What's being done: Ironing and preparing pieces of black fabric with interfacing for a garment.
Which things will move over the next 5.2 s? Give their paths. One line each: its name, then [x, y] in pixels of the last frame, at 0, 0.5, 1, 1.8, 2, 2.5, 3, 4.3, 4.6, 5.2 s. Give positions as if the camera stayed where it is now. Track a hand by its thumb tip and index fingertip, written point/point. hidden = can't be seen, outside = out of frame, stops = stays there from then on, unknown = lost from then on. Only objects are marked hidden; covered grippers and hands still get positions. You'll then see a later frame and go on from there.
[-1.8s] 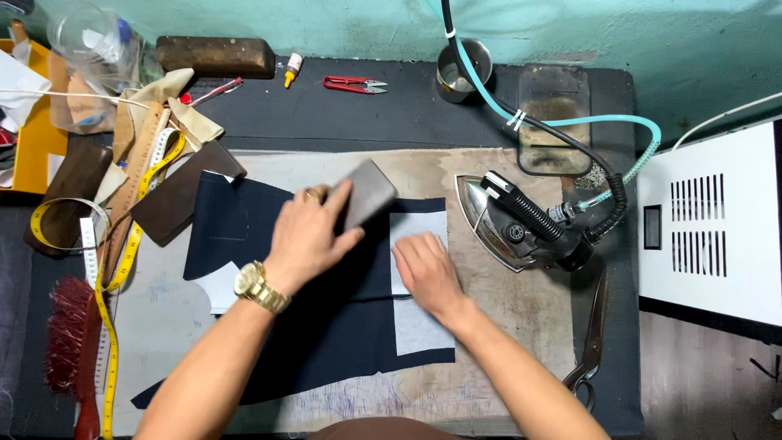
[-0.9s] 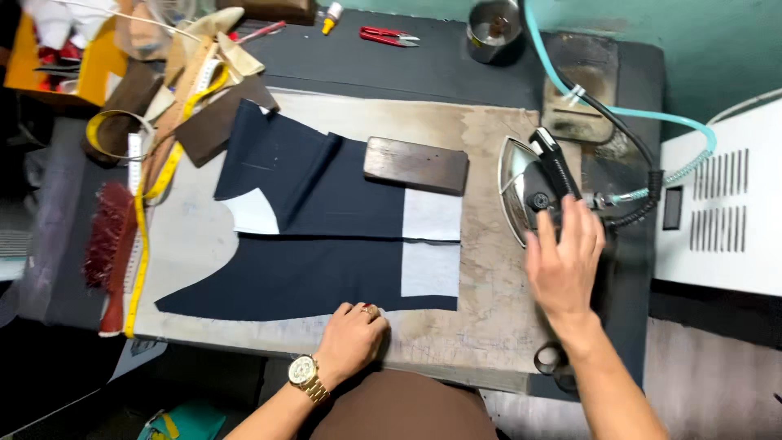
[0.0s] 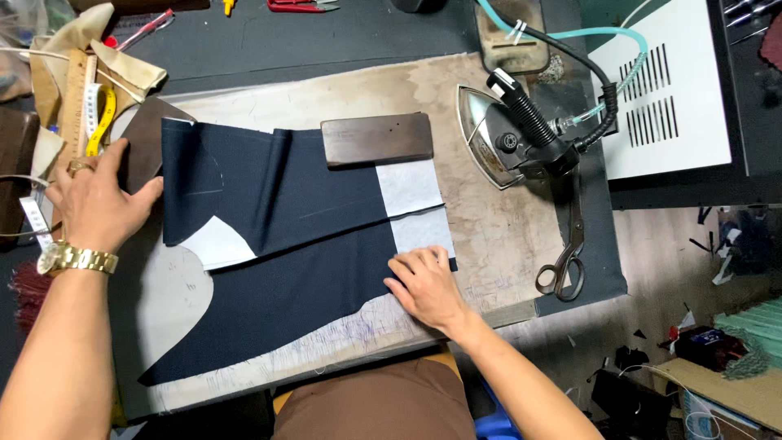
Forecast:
rectangular metal weight block: [147, 144] [345, 227] [436, 267] [436, 274] [436, 274] [436, 274] [436, 274] [436, 274] [432, 273] [407, 262]
steam iron with black handle: [516, 134] [516, 134] [516, 134] [516, 134] [516, 134] [516, 134] [516, 134] [507, 200] [496, 199] [487, 197]
left hand: [161, 184]/[125, 141] [343, 267]/[328, 227] [422, 297]/[428, 262] [414, 226]/[418, 212] [414, 225]/[417, 213] [418, 223]/[415, 212] [428, 222]/[427, 207] [424, 230]/[425, 209] [459, 275]/[443, 239] [449, 298]/[453, 283]
right hand: [385, 281]/[389, 264] [406, 294]/[405, 278] [435, 298]/[430, 291] [433, 209]/[422, 200] [430, 208]/[420, 200] [440, 218]/[430, 209] [449, 223]/[443, 215] [496, 212]/[507, 196] [486, 212]/[502, 197] [476, 215]/[502, 194]

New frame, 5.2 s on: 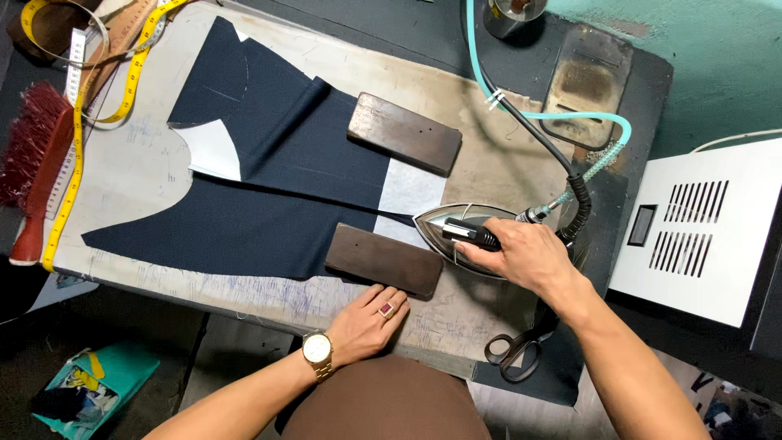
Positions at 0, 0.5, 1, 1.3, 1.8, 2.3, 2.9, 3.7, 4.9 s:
steam iron with black handle: [481, 240] [482, 231] [472, 232] [443, 223] [433, 222] [421, 221] [389, 217] [331, 203] [245, 181]
black fabric piece with white interfacing: [283, 186] [283, 186] [283, 186] [283, 186] [283, 186] [291, 184] [276, 160] stops
left hand: [396, 315]/[407, 303] [402, 305]/[413, 289] [401, 311]/[413, 294] [402, 312]/[413, 297] [251, 234]/[230, 207] [225, 172]/[220, 168] [221, 210]/[223, 137] [216, 205]/[219, 144] [198, 214]/[171, 164]
right hand: [461, 250]/[497, 245] [466, 246]/[502, 239] [451, 246]/[492, 236] [417, 235]/[459, 223] [411, 237]/[445, 222] [389, 231]/[428, 222] [352, 226]/[393, 218] [281, 209]/[324, 202] [173, 182]/[222, 175]

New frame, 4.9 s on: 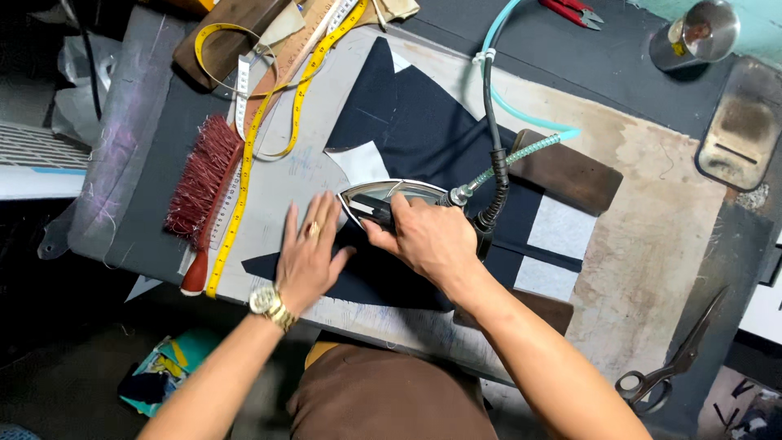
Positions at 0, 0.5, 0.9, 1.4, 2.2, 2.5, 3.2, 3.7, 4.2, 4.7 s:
rectangular metal weight block: [563, 171] [563, 171] [563, 171] [563, 171] [563, 171] [563, 171] [563, 171] [565, 208] [553, 252] [553, 252]
rectangular metal weight block: [528, 313] [528, 313] [474, 315] [458, 308] [358, 215] [393, 219] [556, 263] [541, 294] [568, 335] [582, 254]
steam iron with black handle: [406, 218] [400, 214] [400, 213] [400, 216] [527, 253] [564, 263] [679, 262] [687, 268] stops
black fabric piece with white interfacing: [428, 183] [428, 183] [428, 183] [428, 183] [428, 183] [428, 183] [428, 183] [428, 183] [440, 214] [437, 208]
left hand: [355, 247]/[340, 201] [439, 330]/[449, 319] [505, 330]/[512, 317] [472, 340]/[486, 322] [363, 239]/[378, 211] [402, 246]/[418, 220] [559, 282]/[572, 259] [535, 213]/[590, 195] [493, 259]/[507, 249] [342, 191]/[335, 183]
right hand: [366, 230]/[404, 219] [357, 220]/[398, 209] [357, 224]/[397, 213] [358, 226]/[397, 218] [510, 264]/[545, 260] [559, 266]/[595, 268] [709, 245]/[739, 239] [536, 318]/[562, 298] [551, 352]/[587, 343] [544, 258]/[610, 239]

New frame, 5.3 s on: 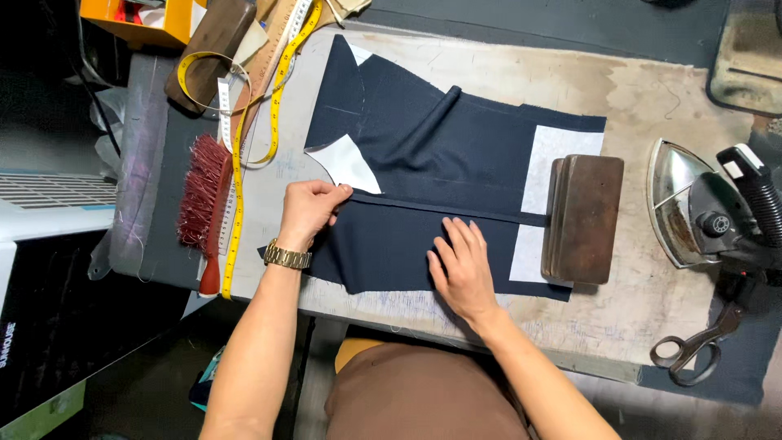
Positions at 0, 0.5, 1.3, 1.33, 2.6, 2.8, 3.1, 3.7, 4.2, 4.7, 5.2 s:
black fabric piece with white interfacing: [434, 196] [433, 193] [429, 181] [426, 181] [430, 186] [430, 186] [430, 188] [430, 188] [434, 189] stops
left hand: [347, 189]/[342, 194] [342, 189]/[339, 199] [340, 186]/[335, 200] [339, 187]/[335, 201] [343, 187]/[336, 200] [342, 188]/[335, 199] [341, 188]/[336, 200] [341, 189]/[335, 201] [343, 190]/[332, 199] [344, 188]/[328, 205] [345, 190]/[330, 206]
right hand: [430, 252]/[435, 239] [405, 242]/[406, 233] [341, 134]/[338, 108] [346, 137]/[344, 112] [457, 298]/[461, 283] [479, 292]/[484, 279] [481, 292]/[487, 280] [449, 300]/[451, 289] [446, 292]/[450, 278] [441, 302]/[448, 298] [468, 298]/[475, 283]

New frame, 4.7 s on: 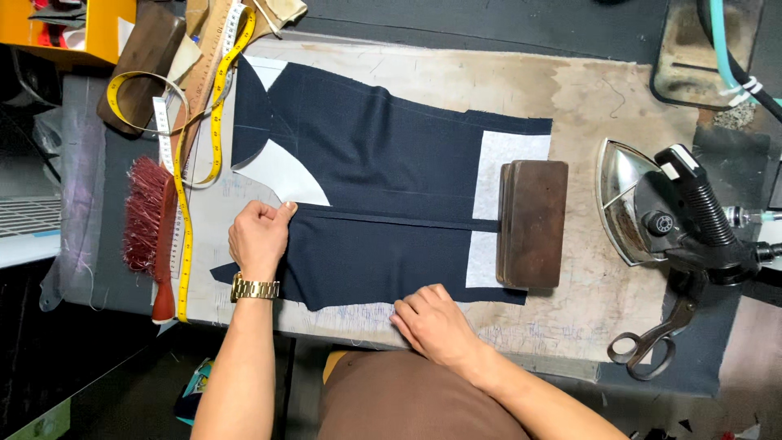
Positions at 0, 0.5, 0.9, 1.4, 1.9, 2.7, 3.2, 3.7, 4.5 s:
steam iron with black handle: [668, 211] [668, 211] [668, 211] [663, 199] [420, 228] [359, 211] [354, 213] [334, 209] [314, 211]
black fabric piece with white interfacing: [381, 199] [384, 202] [375, 208] [365, 211] [337, 202] [329, 207] [364, 188] [372, 207] [372, 207]
left hand: [292, 205]/[277, 223] [293, 206]/[279, 223] [289, 207]/[276, 225] [287, 202]/[273, 223] [282, 206]/[275, 222] [275, 307]/[256, 294] [246, 176]/[251, 144] [264, 300]/[250, 278] [429, 294]/[422, 285]
right hand: [393, 316]/[400, 310] [421, 309]/[428, 293] [655, 251]/[701, 236] [659, 187]/[675, 172] [387, 231]/[413, 214] [305, 231]/[342, 209] [295, 235]/[335, 213] [274, 232]/[314, 208] [253, 231]/[289, 206]

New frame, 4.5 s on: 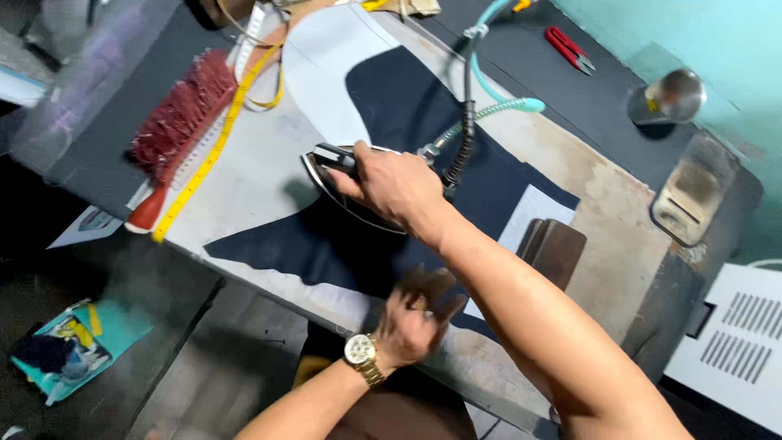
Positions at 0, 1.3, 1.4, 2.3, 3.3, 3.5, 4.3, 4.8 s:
rectangular metal weight block: [557, 257] [428, 319] stops
steam iron with black handle: [369, 186] [376, 192] [376, 192] [382, 198] [367, 190] [369, 192] stops
left hand: [468, 303]/[466, 292] [410, 340]/[427, 321] [409, 344]/[424, 327] [422, 345]/[425, 323] stops
right hand: [332, 176]/[366, 170] [346, 178]/[388, 176] [345, 178]/[386, 175] [353, 185]/[392, 181] [335, 179]/[378, 170] [339, 180]/[381, 174] stops

